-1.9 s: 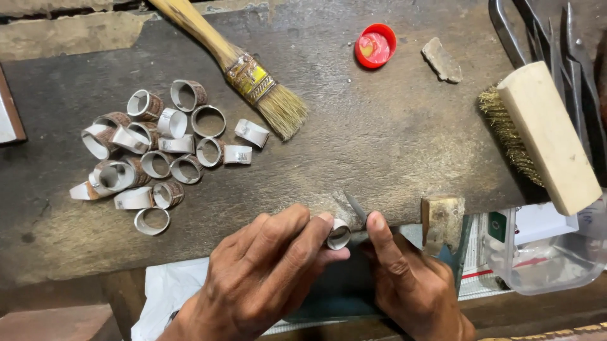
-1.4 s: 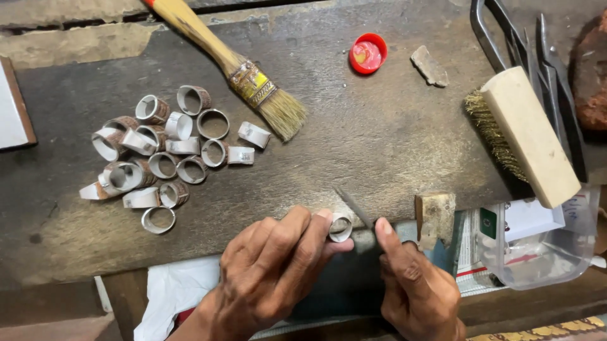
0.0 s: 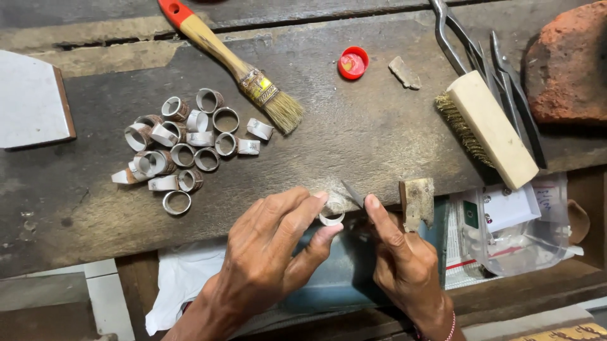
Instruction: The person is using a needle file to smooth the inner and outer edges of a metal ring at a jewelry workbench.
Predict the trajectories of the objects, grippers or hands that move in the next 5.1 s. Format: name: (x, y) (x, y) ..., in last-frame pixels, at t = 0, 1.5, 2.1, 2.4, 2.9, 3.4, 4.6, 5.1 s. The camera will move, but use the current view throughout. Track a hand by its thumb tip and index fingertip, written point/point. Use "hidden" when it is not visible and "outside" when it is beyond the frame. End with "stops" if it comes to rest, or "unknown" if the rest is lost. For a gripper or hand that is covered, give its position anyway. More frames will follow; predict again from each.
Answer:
silver metal ring: (331, 216) (361, 241) (353, 239) (354, 237) hidden hidden (338, 198) (332, 198)
needle file: (354, 194) (362, 208) (357, 200) (357, 203) (360, 196) (356, 197) (349, 205) (348, 201)
left hand: (336, 228)/(321, 201) (366, 266)/(351, 251) (359, 257)/(356, 228) (360, 258)/(355, 226) (337, 222)/(352, 196) (339, 206)/(350, 189) (340, 211)/(338, 182) (334, 208)/(336, 181)
right hand: (391, 232)/(376, 206) (386, 248)/(386, 220) (380, 239)/(382, 214) (379, 238)/(383, 214) (381, 243)/(381, 216) (380, 243)/(377, 217) (394, 246)/(364, 218) (392, 235)/(363, 213)

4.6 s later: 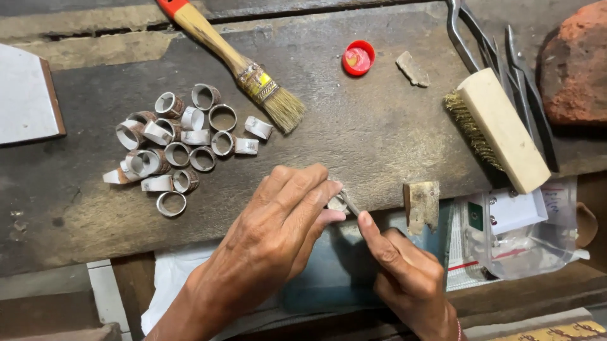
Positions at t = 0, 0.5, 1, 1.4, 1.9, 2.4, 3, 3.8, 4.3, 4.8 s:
silver metal ring: (339, 202) (332, 202) (332, 202) (330, 199) (329, 200) (326, 199) hidden hidden hidden (327, 198)
needle file: (350, 206) (348, 201) (348, 201) (350, 212) (350, 211) (350, 207) (354, 202) (351, 200) (350, 199) (363, 199)
left hand: (341, 216)/(339, 185) (335, 212)/(337, 184) (334, 208)/(336, 182) (329, 206)/(337, 184) (324, 204)/(337, 182) (307, 196)/(339, 182) (305, 199)/(338, 182) (303, 197)/(340, 181) (303, 195)/(337, 179) (326, 206)/(331, 184)
right hand: (395, 248)/(365, 220) (393, 237)/(364, 215) (394, 236)/(364, 214) (391, 263)/(367, 230) (384, 257)/(366, 231) (381, 256)/(364, 226) (388, 240)/(366, 214) (387, 251)/(362, 214) (385, 248)/(361, 212) (387, 243)/(380, 221)

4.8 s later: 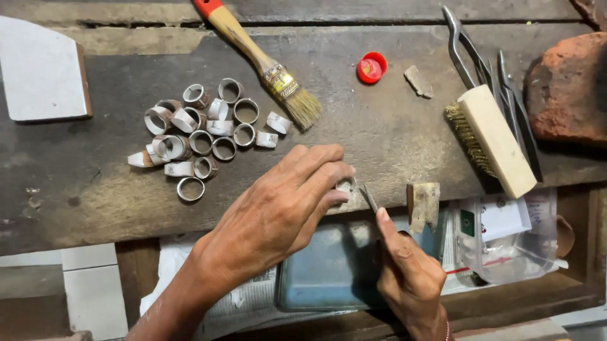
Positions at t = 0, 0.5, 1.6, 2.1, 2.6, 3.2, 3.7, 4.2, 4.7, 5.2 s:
needle file: (369, 199) (364, 198) (360, 206) (358, 209) (358, 209) (354, 202) (351, 196) (351, 200) (355, 208) (348, 198)
left hand: (344, 195)/(349, 175) (352, 205)/(354, 176) (353, 207)/(351, 184) (351, 203)/(349, 179) (351, 203)/(350, 178) (351, 205)/(349, 180) (351, 201)/(348, 174) (345, 201)/(348, 178) stops
right hand: (390, 242)/(385, 219) (388, 239)/(383, 215) (397, 255)/(378, 226) (392, 256)/(376, 229) (389, 258)/(374, 228) (388, 247)/(369, 219) (384, 241)/(368, 211) (384, 245)/(367, 215) (385, 251)/(370, 224) (383, 241)/(365, 213)

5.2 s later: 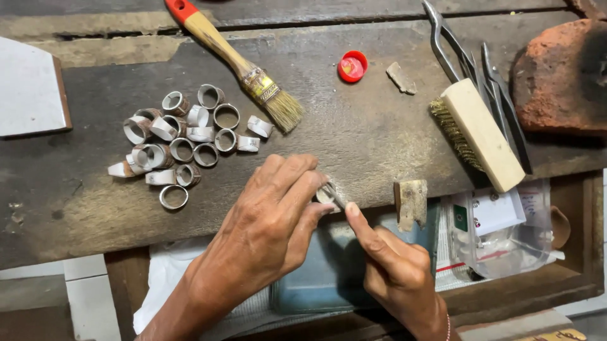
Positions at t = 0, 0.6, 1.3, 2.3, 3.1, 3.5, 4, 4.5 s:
needle file: (336, 196) (336, 194) (340, 198) (335, 201) (333, 197) (339, 210) (336, 204) (334, 197)
left hand: (326, 201)/(326, 184) (328, 202)/(324, 190) (335, 211)/(334, 168) (324, 203)/(321, 143) (325, 202)/(324, 148) (324, 204)/(323, 148) (322, 203)/(323, 147) (324, 209)/(329, 146)
right hand: (373, 238)/(352, 211) (374, 240)/(353, 213) (375, 237)/(357, 211) (372, 243)/(351, 215) (371, 233)/(348, 207) (378, 260)/(357, 229) (363, 260)/(354, 222) (366, 242)/(352, 210)

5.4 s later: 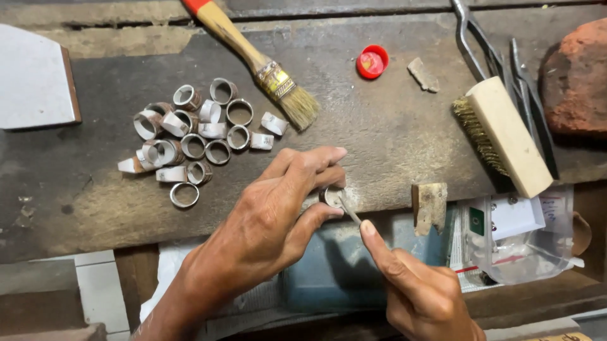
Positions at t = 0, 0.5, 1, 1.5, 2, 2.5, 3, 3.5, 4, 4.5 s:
silver metal ring: (333, 197) (332, 198) (333, 198) (333, 198) (330, 196) (332, 197) (329, 190) (356, 230) (383, 270) (393, 272)
needle file: (350, 210) (347, 212) (344, 205) (343, 201) (349, 211) (349, 207) (370, 210) (370, 203) (389, 255) (394, 248)
left hand: (336, 208)/(339, 153) (337, 207)/(337, 154) (335, 207)/(339, 158) (332, 206)/(340, 158) (336, 207)/(339, 157) (336, 209)/(339, 157) (337, 205)/(332, 149) (354, 254)/(349, 185) (377, 283)/(384, 218) (393, 308)/(398, 271)
right hand: (394, 267)/(368, 233) (385, 268)/(366, 236) (386, 255)/(359, 226) (388, 242)/(357, 216) (391, 260)/(367, 230) (386, 266)/(368, 230) (401, 257)/(392, 228) (389, 249)/(390, 219) (382, 275)/(389, 266) (400, 280)/(384, 265)

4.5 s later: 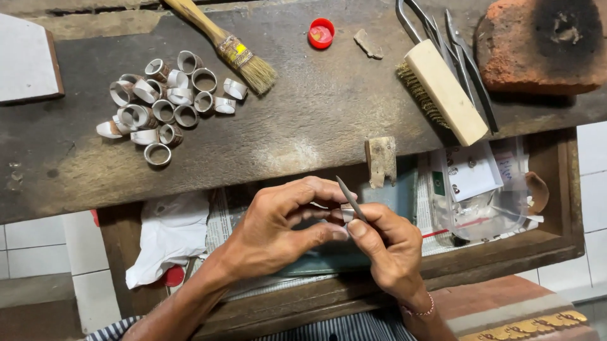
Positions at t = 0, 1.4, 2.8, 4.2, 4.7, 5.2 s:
silver metal ring: (347, 214) (343, 195) (342, 207) (348, 206) (344, 199) (340, 193)
needle file: (351, 198) (383, 176) (358, 207) (364, 198) (367, 187) (360, 185)
left hand: (343, 239)/(346, 206) (341, 211)/(346, 182) (344, 220)/(344, 191) (344, 221)/(343, 186) (337, 212)/(338, 176) (338, 211)/(338, 183)
right hand: (356, 224)/(345, 215) (378, 204)/(364, 189) (356, 217)/(360, 205) (361, 209)/(362, 198) (369, 206)/(369, 191) (366, 207)/(365, 191)

